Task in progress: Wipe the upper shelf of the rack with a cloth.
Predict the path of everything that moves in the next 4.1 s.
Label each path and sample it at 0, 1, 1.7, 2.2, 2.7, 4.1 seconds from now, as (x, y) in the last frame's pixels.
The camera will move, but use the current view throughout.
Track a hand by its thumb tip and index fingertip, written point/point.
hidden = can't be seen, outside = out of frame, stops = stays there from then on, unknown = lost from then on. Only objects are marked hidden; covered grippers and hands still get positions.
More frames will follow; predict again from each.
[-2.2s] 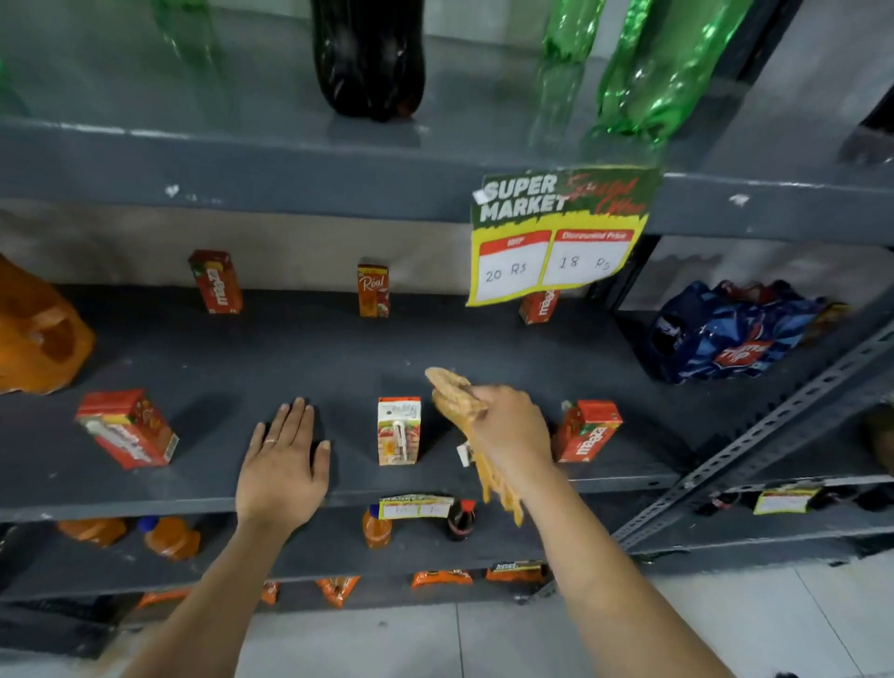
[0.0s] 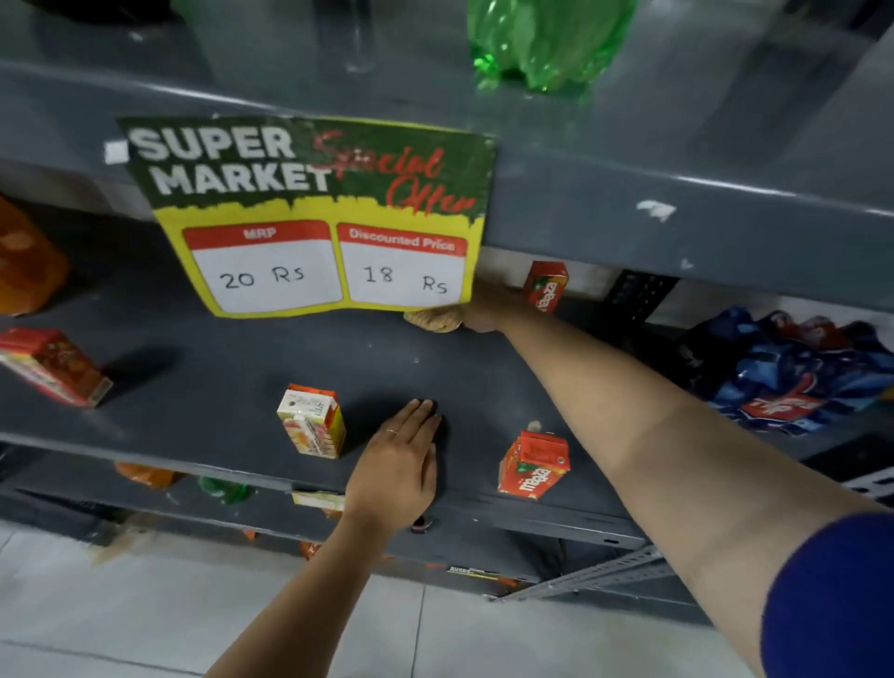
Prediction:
orange checked cloth: (437, 319) (493, 360) (606, 354) (622, 459) (588, 563) (627, 555)
right hand: (462, 305)/(453, 296) (490, 363)/(503, 359) (617, 362)/(622, 347) (616, 488)/(583, 467) (632, 592)/(559, 579) (604, 549)/(589, 541)

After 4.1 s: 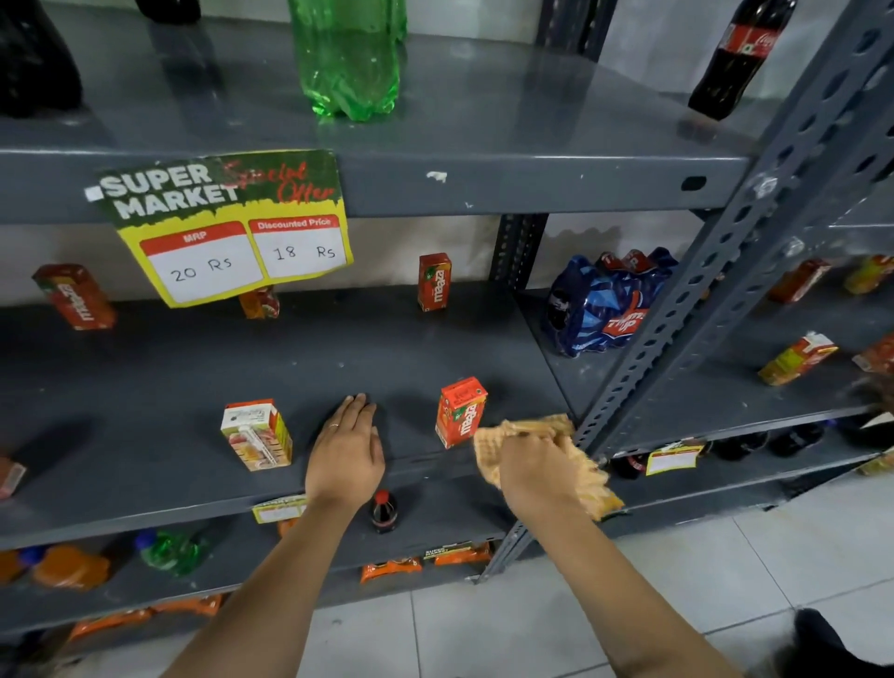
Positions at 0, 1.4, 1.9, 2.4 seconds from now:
orange checked cloth: (542, 456) (406, 464) (485, 525) outside
left hand: (369, 430)/(367, 403) (373, 415)/(380, 421) (388, 470)/(403, 453) (257, 147)/(310, 112)
right hand: (524, 456)/(515, 458) (403, 489)/(379, 472) (498, 525)/(488, 529) outside

